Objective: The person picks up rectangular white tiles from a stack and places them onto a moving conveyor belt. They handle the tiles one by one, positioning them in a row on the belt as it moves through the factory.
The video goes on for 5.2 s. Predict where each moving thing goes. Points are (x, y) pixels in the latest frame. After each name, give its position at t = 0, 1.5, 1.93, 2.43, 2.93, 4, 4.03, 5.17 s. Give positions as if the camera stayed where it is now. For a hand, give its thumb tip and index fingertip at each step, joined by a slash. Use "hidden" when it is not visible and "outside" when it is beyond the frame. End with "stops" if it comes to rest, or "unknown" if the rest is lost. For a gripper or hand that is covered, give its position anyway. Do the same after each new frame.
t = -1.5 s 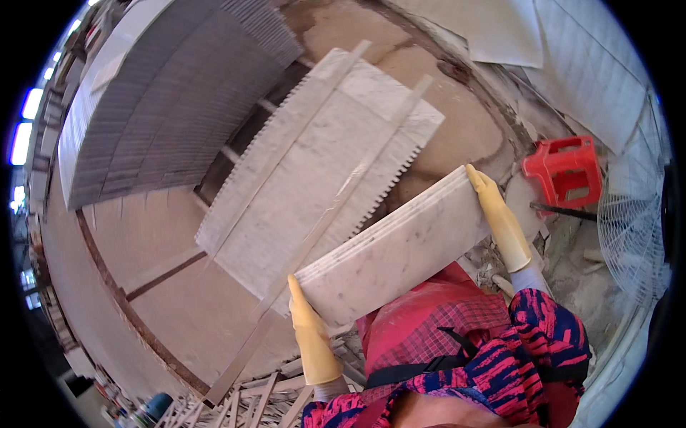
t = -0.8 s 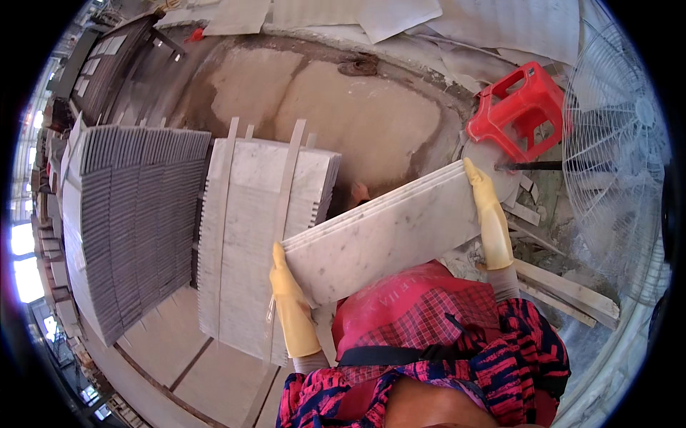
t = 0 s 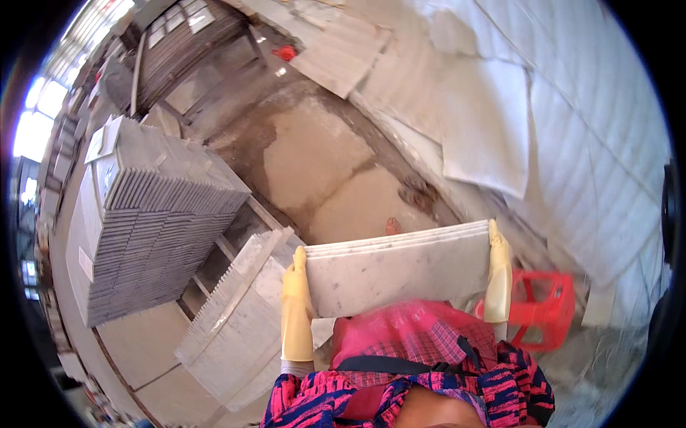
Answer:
white marble tile: (397, 272) (231, 73) (206, 69) (191, 71) (189, 56) (189, 57) (190, 57) (187, 26)
left hand: (299, 251)/(308, 261) (181, 119)/(199, 124) (169, 123)/(188, 131) (166, 133)/(185, 136) (184, 115)/(198, 112) (186, 104)/(200, 99) (187, 104)/(201, 99) (192, 103)/(191, 109)
right hand: (492, 220)/(482, 227) (270, 31)/(275, 43) (224, 39)/(232, 48) (199, 44)/(210, 50) (169, 41)/(180, 44) (201, 67)/(210, 75) (201, 66)/(209, 75) (205, 24)/(209, 29)

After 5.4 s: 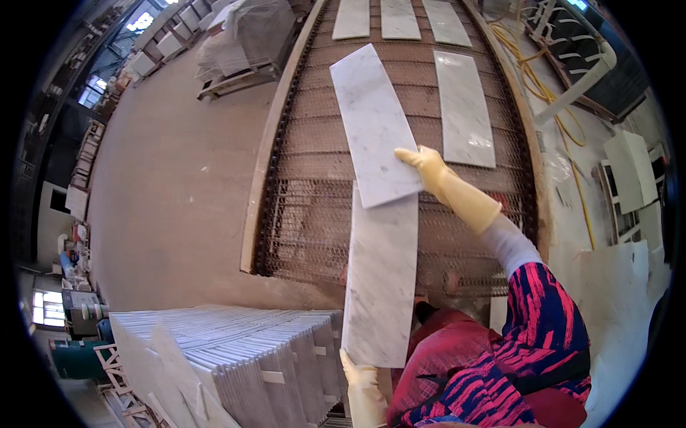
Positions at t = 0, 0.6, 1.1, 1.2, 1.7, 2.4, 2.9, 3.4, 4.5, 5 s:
white marble tile: (375, 123) (338, 102) (335, 106) (337, 100) stops
white marble tile: (382, 278) (384, 271) (384, 270) (385, 269) (388, 264) (385, 271) (414, 267) (422, 214) (405, 98) (398, 100)
grey-veined white marble tile: hidden hidden hidden hidden hidden hidden (371, 278) (369, 264) (372, 251) (375, 250)
left hand: (368, 360)/(345, 345) (344, 347)/(354, 343) (367, 350)/(347, 341) (372, 354)/(346, 340) (354, 336)/(367, 326) (349, 330)/(364, 316) (339, 328)/(353, 317) (337, 330)/(351, 322) (339, 330)/(351, 322) (336, 321)/(353, 309)
right hand: (396, 151)/(398, 152) (346, 122)/(355, 128) (344, 131)/(345, 130) (351, 137)/(351, 135) (422, 317)/(430, 322) (402, 334)/(405, 336) (457, 306)/(447, 304) (462, 253)/(454, 257) (419, 118)/(422, 117) (419, 289)/(420, 292)

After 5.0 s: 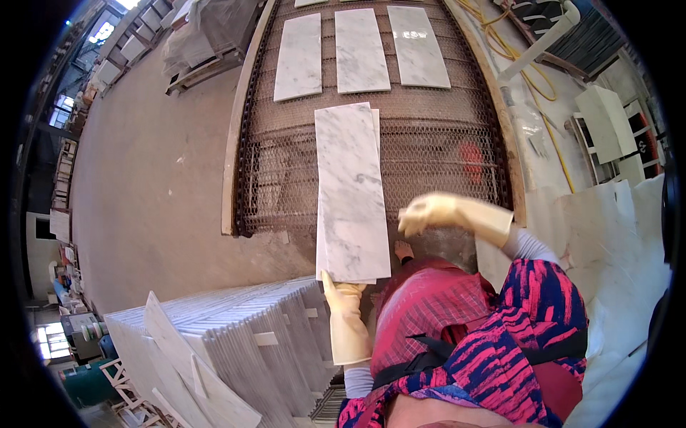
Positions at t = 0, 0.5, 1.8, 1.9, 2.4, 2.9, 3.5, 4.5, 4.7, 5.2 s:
grey-veined white marble tile: (352, 190) (364, 197) (398, 206) (396, 208) (375, 216) (352, 218) (346, 212) (352, 197) (354, 199) (355, 202)
plain white marble tile: hidden (325, 243) (277, 225) (279, 221) (289, 216) (291, 208) (284, 202) stops
left hand: (322, 270)/(338, 256) (325, 265)/(334, 256) (288, 267)/(286, 253) (289, 265)/(288, 251) (303, 264)/(300, 255) (297, 256)/(296, 247) (322, 270)/(335, 257) (324, 276)/(332, 266) (323, 274)/(331, 264) (339, 299)/(342, 286)
right hand: (402, 220)/(403, 226) (391, 239)/(385, 245) (432, 241)/(426, 237) (432, 242)/(426, 238) (414, 244)/(409, 240) (383, 248)/(368, 248) (365, 260)/(356, 258) (370, 262)/(362, 260) (369, 260)/(360, 254) (367, 246)/(359, 239)

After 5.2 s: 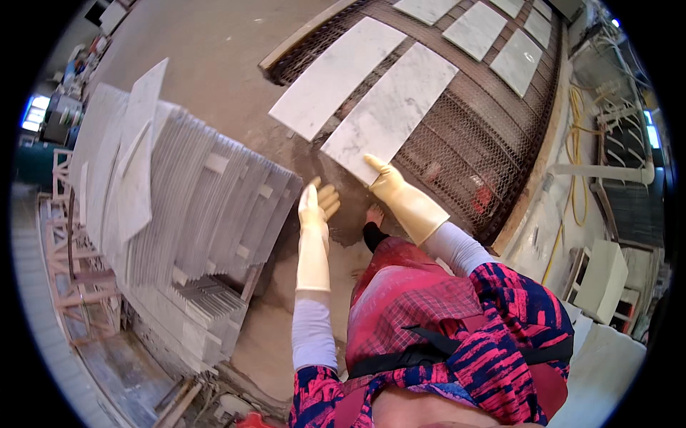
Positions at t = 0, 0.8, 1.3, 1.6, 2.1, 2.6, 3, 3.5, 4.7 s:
long flexible spacer strips: hidden hidden (165, 307) (165, 307) (165, 307) (165, 307) (159, 305) (154, 350) outside
left hand: (307, 184)/(317, 180) (317, 360)/(319, 354) (336, 369)/(339, 361) (314, 371)/(317, 367) (256, 377)/(261, 376) (208, 367)/(205, 370) (210, 360)/(213, 360) (195, 385)/(203, 380) (253, 386)/(264, 384)
right hand: (368, 158)/(364, 151) (380, 158)/(363, 168) (304, 271)/(309, 268) (281, 282)/(289, 277) (236, 323)/(240, 314) (214, 336)/(221, 321) (208, 342)/(213, 340) (196, 377)/(207, 379) outside

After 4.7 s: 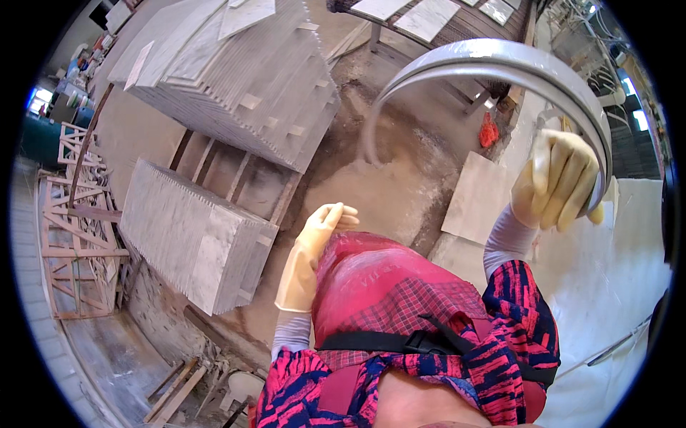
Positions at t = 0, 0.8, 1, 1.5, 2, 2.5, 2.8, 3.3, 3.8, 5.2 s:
long flexible spacer strips: (493, 59) outside outside outside outside outside outside outside outside hidden
left hand: (339, 204)/(350, 213) (254, 96)/(262, 91) (233, 64)/(229, 54) (229, 16)/(222, 8) (223, 23)/(215, 20) (219, 32)/(212, 35) (221, 31)/(213, 34) (218, 31)/(211, 35) (221, 26)/(214, 29) (277, 293)/(271, 291)
right hand: (602, 226)/(561, 221) (446, 17)/(437, 27) outside outside outside outside outside outside outside (283, 212)/(287, 207)

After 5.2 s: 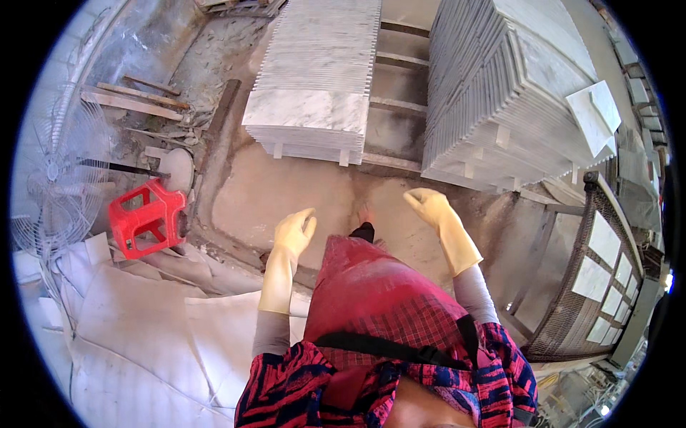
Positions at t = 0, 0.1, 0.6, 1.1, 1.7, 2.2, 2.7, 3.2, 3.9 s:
bunch of white marble tiles: (307, 110) (307, 110) (307, 110) (301, 110) (304, 116) (302, 121) (294, 124) (289, 128) (363, 142)
left hand: (312, 219)/(310, 208) (305, 214)/(304, 203) (257, 138)/(251, 133) (252, 123)/(240, 124) (256, 121)/(241, 119) (257, 134)/(268, 146) (276, 132)/(286, 132) (262, 146)/(262, 138) (346, 157)/(359, 144)
right hand: (405, 198)/(407, 196) (391, 211)/(395, 208) (370, 168)/(378, 173) (356, 121)/(374, 129) (356, 130)/(371, 138) (353, 131)/(353, 145) (333, 150)/(334, 163) (309, 165)/(308, 171) (377, 184)/(377, 178)

